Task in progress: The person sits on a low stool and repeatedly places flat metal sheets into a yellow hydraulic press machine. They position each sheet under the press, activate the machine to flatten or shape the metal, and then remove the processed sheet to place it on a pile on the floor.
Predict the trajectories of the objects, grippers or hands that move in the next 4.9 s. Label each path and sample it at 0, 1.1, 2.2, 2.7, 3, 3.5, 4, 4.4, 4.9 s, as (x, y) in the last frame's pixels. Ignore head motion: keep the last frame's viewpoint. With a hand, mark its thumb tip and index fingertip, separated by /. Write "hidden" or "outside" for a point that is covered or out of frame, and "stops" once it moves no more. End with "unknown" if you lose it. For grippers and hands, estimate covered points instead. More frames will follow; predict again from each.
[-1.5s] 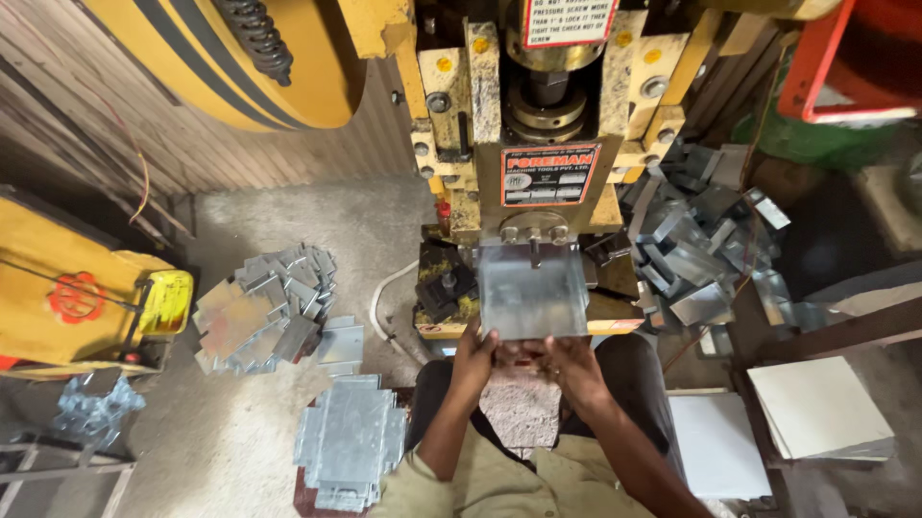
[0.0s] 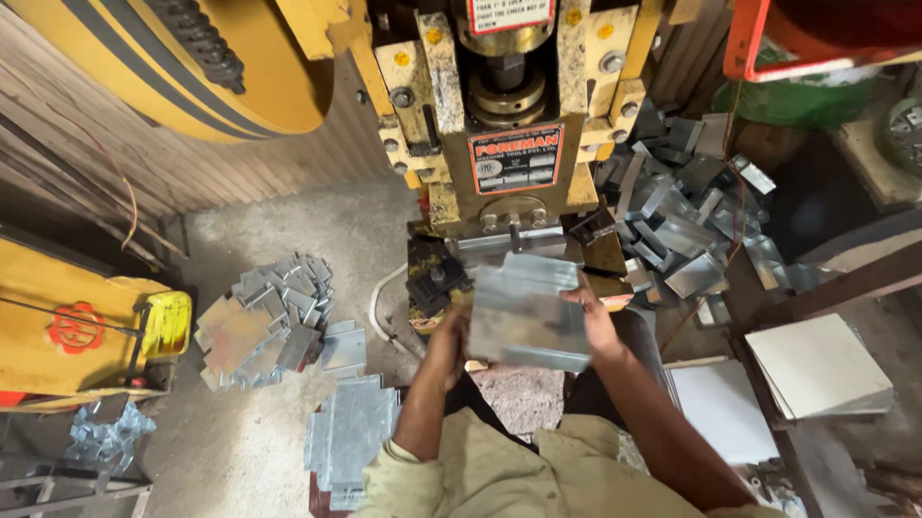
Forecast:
galvanized metal sheet: (527, 312) (516, 263) (659, 183) hidden hidden hidden hidden hidden hidden
galvanized metal sheet: (354, 436) (354, 436) (354, 436) (354, 436) (343, 448) (339, 456) (438, 351) (513, 295) (510, 281)
left hand: (461, 306)/(486, 311) (482, 295)/(456, 291) (432, 396)/(430, 377) (422, 432)/(415, 398) (411, 453)/(402, 431) (328, 463)/(326, 466) (408, 363)/(410, 362) (476, 336)/(475, 333) (462, 312)/(478, 311)
right hand: (571, 286)/(579, 271) (543, 291)/(576, 259) (726, 271)/(678, 266) (602, 315)/(570, 327) (573, 325)/(543, 338) (525, 356)/(513, 370) (531, 382)/(513, 369) (569, 330)/(561, 321) (580, 297)/(576, 278)

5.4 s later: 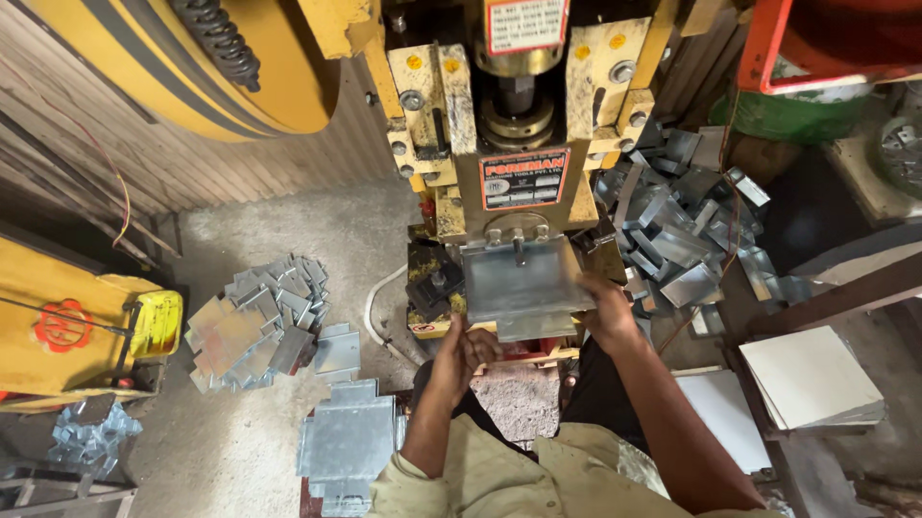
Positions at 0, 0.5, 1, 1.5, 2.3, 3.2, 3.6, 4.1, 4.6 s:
galvanized metal sheet: (520, 282) (504, 297) (514, 290) (518, 287) (517, 282) (515, 285) (518, 285) (519, 274) (532, 297)
left hand: (449, 314)/(480, 308) (511, 354)/(508, 334) (485, 341)/(478, 326) (468, 331)/(477, 326) (444, 331)/(487, 322) (485, 324)/(468, 301) (512, 375)/(521, 358) (522, 287)/(532, 306) (441, 311)/(470, 311)
right hand: (593, 273)/(576, 269) (550, 433)/(531, 433) (587, 334)/(575, 323) (606, 310)/(584, 310) (602, 275)/(573, 278) (540, 324)/(534, 332) (539, 327)/(533, 330) (579, 313)/(552, 321) (564, 308)/(588, 281)

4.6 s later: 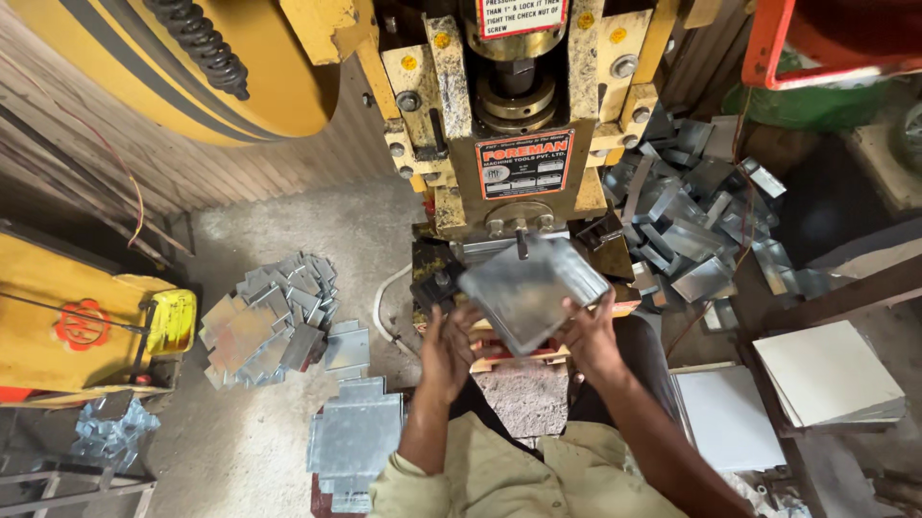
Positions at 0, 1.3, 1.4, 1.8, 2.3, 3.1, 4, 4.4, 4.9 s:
galvanized metal sheet: (530, 294) (522, 269) (517, 266) (622, 301) hidden hidden hidden hidden hidden
galvanized metal sheet: (359, 437) (359, 437) (359, 437) (359, 437) (359, 437) (358, 436) (356, 429) (314, 426) (498, 345)
left hand: (445, 307)/(475, 307) (497, 312)/(467, 275) (492, 322)/(463, 288) (508, 409)/(513, 380) (418, 430)/(410, 409) (371, 433)/(317, 427) (330, 452)/(323, 449) (289, 444)/(295, 455) (444, 347)/(452, 352)
right hand: (569, 304)/(594, 277) (542, 290)/(566, 259) (557, 296)/(577, 262) (691, 322)/(661, 303) (686, 261)/(654, 272) (547, 355)/(521, 364) (532, 364)/(509, 373) (524, 366)/(506, 376) (559, 391)/(550, 382)

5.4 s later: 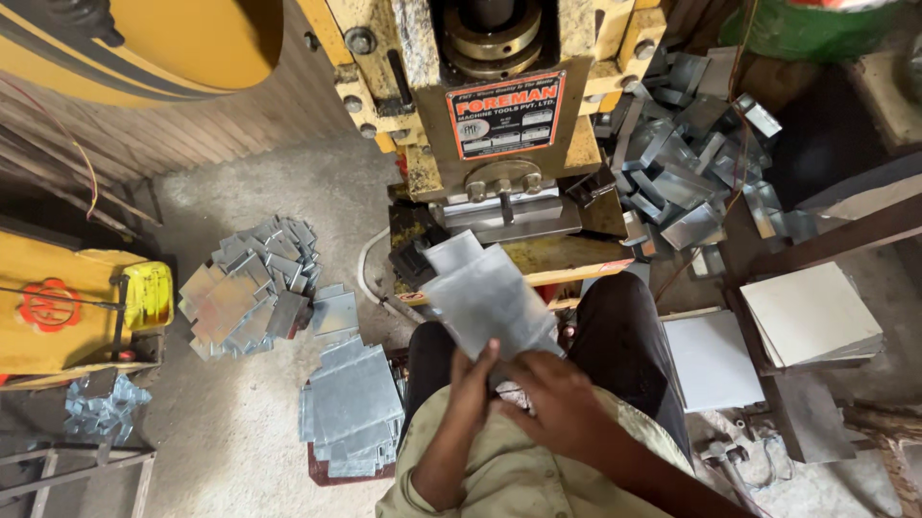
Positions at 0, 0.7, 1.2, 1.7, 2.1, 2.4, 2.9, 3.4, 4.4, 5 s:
galvanized metal sheet: (487, 305) (513, 254) (507, 251) (507, 236) (539, 250) (523, 259) (511, 247) stops
left hand: (490, 347)/(489, 325) (471, 307)/(472, 292) (460, 295)/(470, 285) (432, 285)/(473, 289) (490, 313)/(529, 299) (493, 302)/(477, 279) (460, 294)/(467, 280) (444, 288)/(468, 291) (477, 294)/(467, 277) (503, 316)/(514, 317)
right hand: (503, 405)/(507, 370) (580, 285)/(568, 278) (582, 270)/(579, 244) (603, 226)/(576, 226) (561, 309)/(544, 305) (607, 287)/(604, 274) (584, 269)/(571, 251) (609, 245)/(569, 250) (526, 284)/(512, 293) (535, 284)/(525, 290)

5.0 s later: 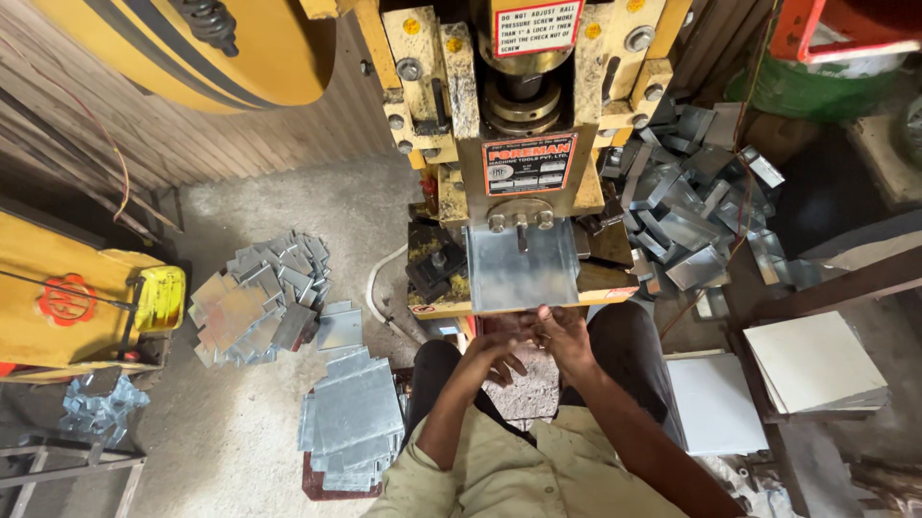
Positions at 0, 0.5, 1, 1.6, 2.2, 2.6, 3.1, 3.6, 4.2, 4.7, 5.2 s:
galvanized metal sheet: (523, 269) (521, 260) (525, 269) (521, 247) (528, 251) (547, 310) hidden hidden hidden hidden (665, 146)
galvanized metal sheet: (354, 410) (354, 410) (354, 410) (354, 410) (354, 410) (354, 410) (354, 410) (352, 423) (356, 424) (357, 414) (384, 380)
left hand: (512, 336)/(521, 339) (529, 287)/(546, 302) (457, 298)/(476, 283) (483, 288)/(468, 263) (503, 290)/(473, 250) (518, 388)/(499, 339) (396, 414)/(382, 389) (411, 419)/(367, 396) (365, 427)/(308, 435) (349, 402)/(304, 415) (344, 382)/(342, 378)
right hand: (543, 308)/(533, 315) (602, 288)/(564, 296) (596, 281)/(582, 258) (554, 281)/(572, 248) (556, 273)/(577, 242) (610, 314)/(589, 314) (673, 238)/(648, 245) (565, 337)/(551, 343) (505, 393)/(494, 399) (516, 394)/(506, 401) (499, 400)/(490, 379)

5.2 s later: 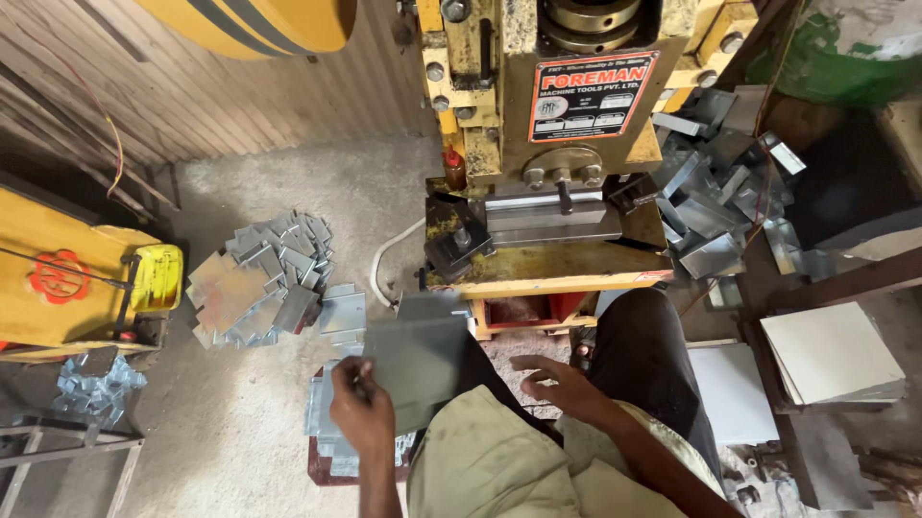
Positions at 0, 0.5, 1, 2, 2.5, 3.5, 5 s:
galvanized metal sheet: (415, 361) (571, 287) (574, 260) (613, 254) (583, 257) (582, 226) (565, 259)
left hand: (369, 364)/(366, 360) (506, 322)/(503, 299) (502, 296)/(509, 283) (519, 298)/(561, 289) (522, 297)/(512, 282) (490, 280)/(513, 274) (519, 299)/(501, 272)
right hand: (525, 384)/(515, 363) (613, 321)/(603, 312) (622, 285)/(623, 259) (627, 298)/(615, 286) (635, 291)/(635, 273) (666, 250)/(643, 250) (582, 298)/(578, 303)

